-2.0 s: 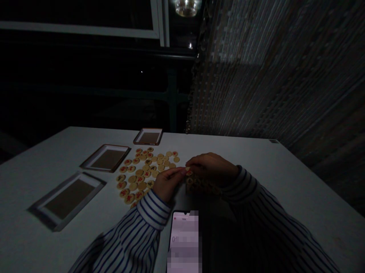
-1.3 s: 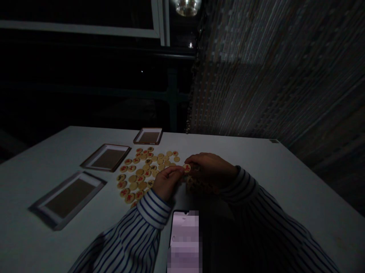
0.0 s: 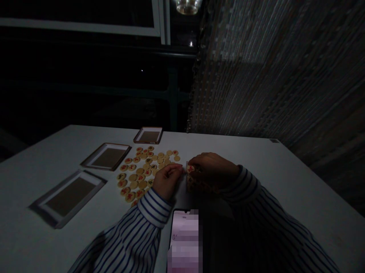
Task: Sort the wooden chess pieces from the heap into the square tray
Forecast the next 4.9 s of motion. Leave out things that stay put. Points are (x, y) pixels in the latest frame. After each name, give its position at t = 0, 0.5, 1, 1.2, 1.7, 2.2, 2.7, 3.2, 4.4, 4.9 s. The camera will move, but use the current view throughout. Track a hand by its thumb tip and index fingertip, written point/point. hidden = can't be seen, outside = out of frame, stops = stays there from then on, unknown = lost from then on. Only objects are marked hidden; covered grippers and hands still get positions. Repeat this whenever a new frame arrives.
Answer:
right hand: (192, 173)/(189, 167) (195, 177)/(194, 172) (194, 181)/(194, 176) (193, 181)/(194, 178) (192, 184)/(195, 181) (193, 184)/(195, 183) (192, 184)/(195, 184) (193, 187)/(195, 185) (203, 169)/(206, 171) (203, 161)/(203, 162)

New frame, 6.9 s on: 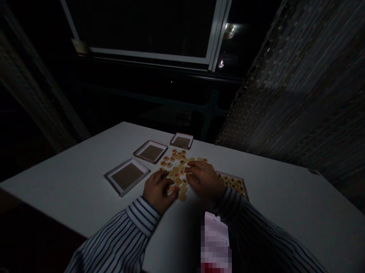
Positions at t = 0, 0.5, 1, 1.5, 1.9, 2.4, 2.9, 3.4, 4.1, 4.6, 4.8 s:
round wooden chess piece with red character: (176, 188) (176, 188) (176, 188) (176, 188) (176, 188) (176, 181) (179, 180) (198, 176) (221, 169) (224, 172) (223, 175)
left hand: (176, 188)/(173, 182) (176, 189)/(175, 183) (176, 190)/(175, 183) (178, 189)/(175, 184) (178, 189)/(175, 185) (178, 183)/(175, 178) (180, 184)/(179, 177) (198, 179)/(196, 172) (221, 173)/(218, 167) (224, 175)/(221, 170) (223, 179)/(220, 174)
right hand: (188, 176)/(185, 172) (186, 181)/(184, 177) (186, 182)/(184, 178) (187, 182)/(184, 178) (187, 182)/(184, 178) (187, 181)/(184, 176) (192, 175)/(189, 170) (213, 172)/(209, 168) (233, 172)/(227, 169) (236, 172)/(230, 170) (232, 175)/(228, 173)

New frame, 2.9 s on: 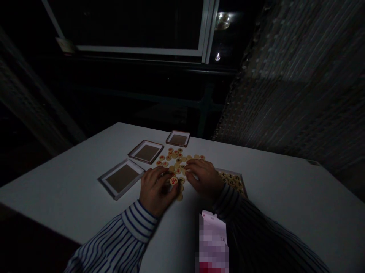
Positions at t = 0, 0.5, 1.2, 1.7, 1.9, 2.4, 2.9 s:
round wooden chess piece with red character: (174, 180) (193, 175) (216, 167) (219, 169) (219, 172) (219, 175) (220, 176)
left hand: (175, 184)/(173, 176) (193, 178)/(191, 171) (217, 171)/(214, 164) (220, 172)/(217, 167) (219, 176)/(217, 171) (220, 179)/(217, 173) (220, 179)/(218, 174)
right hand: (187, 174)/(184, 169) (208, 170)/(204, 166) (229, 169)/(223, 166) (232, 168)/(226, 167) (229, 171)/(224, 170) (225, 175)/(222, 173) (224, 177)/(221, 174)

